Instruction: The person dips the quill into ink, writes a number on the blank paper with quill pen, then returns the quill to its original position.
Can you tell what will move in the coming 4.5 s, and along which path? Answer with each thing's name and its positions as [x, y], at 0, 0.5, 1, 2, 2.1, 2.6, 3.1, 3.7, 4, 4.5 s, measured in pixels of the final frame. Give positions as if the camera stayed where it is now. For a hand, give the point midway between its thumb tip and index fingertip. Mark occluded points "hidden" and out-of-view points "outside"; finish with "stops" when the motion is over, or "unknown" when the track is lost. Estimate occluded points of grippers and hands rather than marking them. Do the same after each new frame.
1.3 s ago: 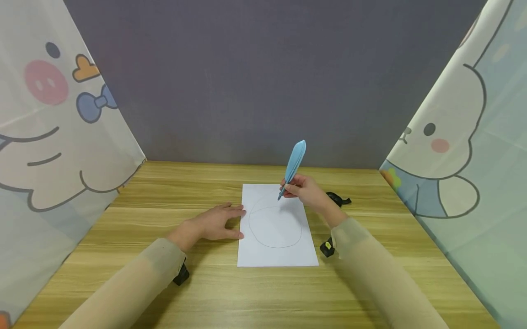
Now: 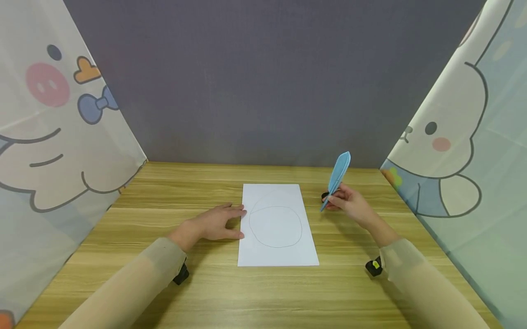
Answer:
blue feather quill pen: [337, 179] [345, 176] [345, 192] [342, 199] [343, 200] [345, 212] [362, 218] [363, 223] [359, 224] [358, 225]
right hand: [329, 197] [336, 193] [335, 203] [333, 203] [331, 204] [336, 200] [357, 204] [362, 213] [357, 214] unknown

